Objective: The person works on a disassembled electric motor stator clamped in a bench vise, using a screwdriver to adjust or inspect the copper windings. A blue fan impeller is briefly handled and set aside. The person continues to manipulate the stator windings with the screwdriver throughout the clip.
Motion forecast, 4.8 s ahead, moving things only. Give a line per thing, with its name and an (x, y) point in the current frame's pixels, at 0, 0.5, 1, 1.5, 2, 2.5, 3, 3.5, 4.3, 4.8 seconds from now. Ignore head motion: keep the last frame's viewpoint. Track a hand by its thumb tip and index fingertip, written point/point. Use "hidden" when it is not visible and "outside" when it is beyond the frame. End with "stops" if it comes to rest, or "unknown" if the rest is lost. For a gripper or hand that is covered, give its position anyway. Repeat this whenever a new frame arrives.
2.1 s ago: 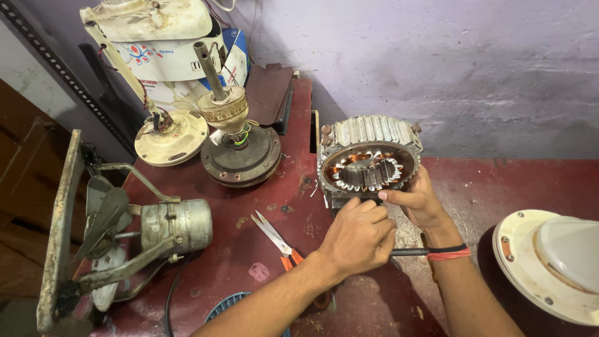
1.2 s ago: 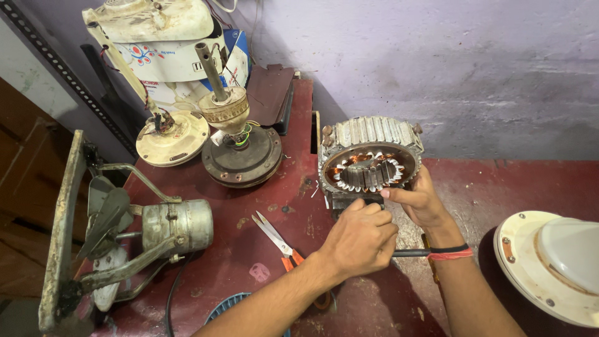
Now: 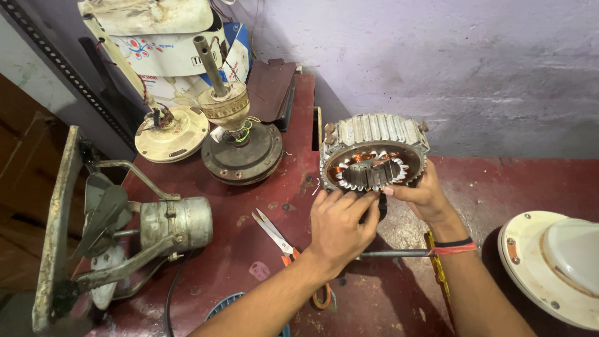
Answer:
blue plastic spool of copper wire: (232, 311) (232, 311) (232, 311) (232, 311) (232, 311) (232, 311) (254, 327) (284, 288) (311, 269) (284, 248)
left hand: (375, 203)/(372, 197) (373, 201)/(372, 196) (372, 201)/(372, 192) (373, 207)/(375, 197) (356, 207)/(353, 207) (342, 188)/(343, 183) (248, 325)/(266, 277) (287, 333)/(257, 221) (298, 299)/(265, 204) (259, 269)/(240, 203)
right hand: (386, 191)/(384, 156) (386, 193)/(380, 155) (386, 197)/(379, 160) (383, 195)/(380, 156) (435, 243)/(449, 225) outside (348, 332)/(351, 311) (326, 312)/(322, 303) (355, 307)/(368, 264) (359, 323)/(350, 307)

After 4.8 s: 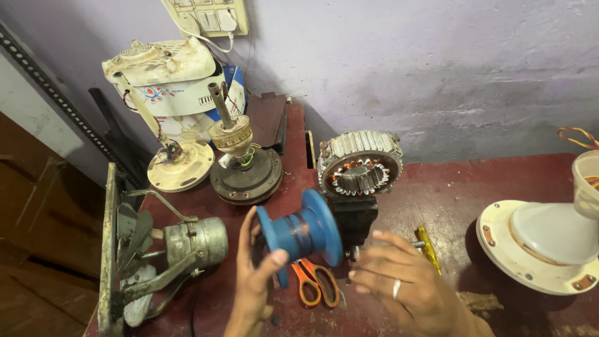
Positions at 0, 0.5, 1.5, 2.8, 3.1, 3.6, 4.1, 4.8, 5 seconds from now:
blue plastic spool of copper wire: (299, 236) (264, 252) (255, 223) (180, 251) (186, 263) (251, 310) (232, 313) (226, 308) (226, 308)
left hand: (280, 256)/(256, 211) (237, 282)/(221, 215) (209, 245)/(229, 178) (122, 266)/(151, 217) (162, 281)/(158, 220) outside/(244, 258) (261, 324)/(212, 273) (346, 236)/(346, 218) (362, 210)/(366, 198)
right hand: (364, 289)/(355, 276) (487, 251)/(481, 248) (348, 281)/(373, 207) unknown

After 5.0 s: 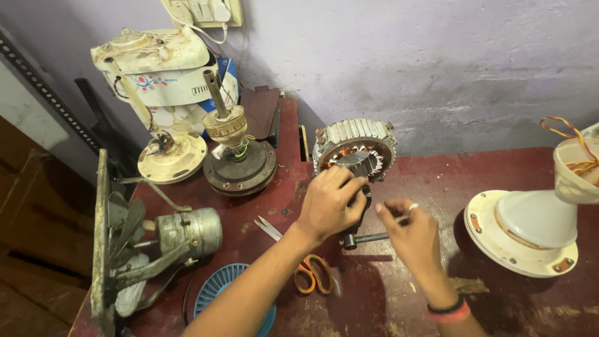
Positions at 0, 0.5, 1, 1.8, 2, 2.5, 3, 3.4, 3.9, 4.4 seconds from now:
left hand: (361, 193)/(365, 182) (370, 205)/(380, 180) (368, 206)/(378, 182) (347, 197)/(351, 183) (344, 197)/(352, 172) (349, 203)/(358, 167) (350, 201)/(352, 167) (315, 185)/(318, 175) (315, 134)/(338, 140) (321, 138)/(340, 140)
right hand: (379, 209)/(384, 207) (386, 197)/(383, 198) (391, 225)/(391, 226) (370, 172)/(372, 166) (364, 166)/(367, 158) (360, 163)/(364, 156) (382, 206)/(387, 195) (374, 187)/(377, 185) (365, 176)/(369, 172) (366, 178)/(374, 175)

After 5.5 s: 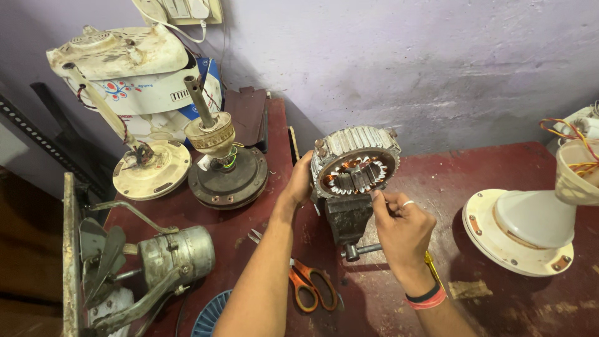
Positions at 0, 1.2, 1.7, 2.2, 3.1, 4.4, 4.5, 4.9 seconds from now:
left hand: (316, 149)/(333, 150) (318, 145)/(337, 148) (318, 146)/(336, 149) (318, 146)/(336, 149) (317, 147)/(337, 150) (326, 198)/(328, 196) (337, 204)/(339, 202) (337, 206)/(338, 204)
right hand: (378, 193)/(379, 197) (385, 212)/(387, 217) (377, 190)/(391, 186) (383, 206)/(387, 213) (370, 191)/(381, 145) (372, 188)/(378, 143) (368, 188)/(365, 152) (374, 189)/(372, 154)

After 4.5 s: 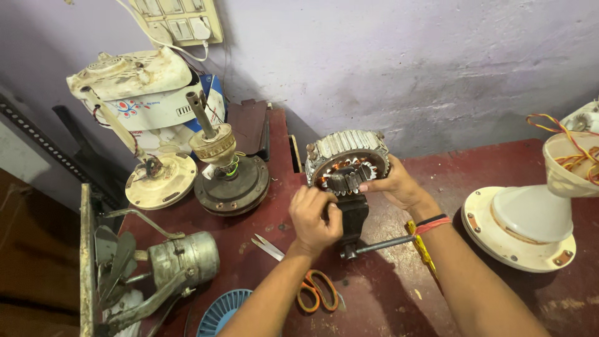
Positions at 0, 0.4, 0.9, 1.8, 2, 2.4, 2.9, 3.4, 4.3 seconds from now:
left hand: (329, 204)/(330, 202) (329, 206)/(329, 204) (345, 212)/(348, 202) (362, 220)/(369, 194) (363, 219)/(367, 199) (336, 209)/(336, 203) (338, 210)/(344, 185) (343, 208)/(345, 181) (347, 195)/(339, 188)
right hand: (361, 189)/(358, 154) (366, 190)/(364, 157) (376, 197)/(384, 164) (399, 244)/(398, 236) (390, 235)/(389, 224) (366, 206)/(365, 196) (355, 181)/(357, 172) (368, 205)/(370, 198) (366, 194)/(369, 190)

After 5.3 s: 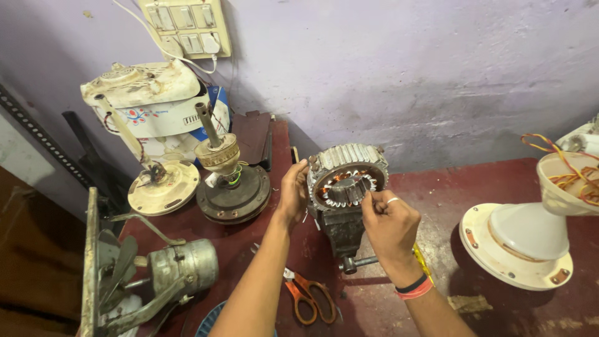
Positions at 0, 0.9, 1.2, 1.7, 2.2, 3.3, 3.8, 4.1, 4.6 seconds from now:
left hand: (302, 162)/(320, 164) (311, 158)/(335, 163) (311, 158)/(337, 164) (311, 161)/(334, 166) stops
right hand: (367, 193)/(371, 196) (354, 206)/(358, 202) (353, 211)/(357, 207) (353, 210)/(356, 207) (361, 210)/(365, 210) (366, 201)/(368, 204) (367, 207)/(367, 208) (367, 206)/(370, 213) (365, 209)/(390, 171)

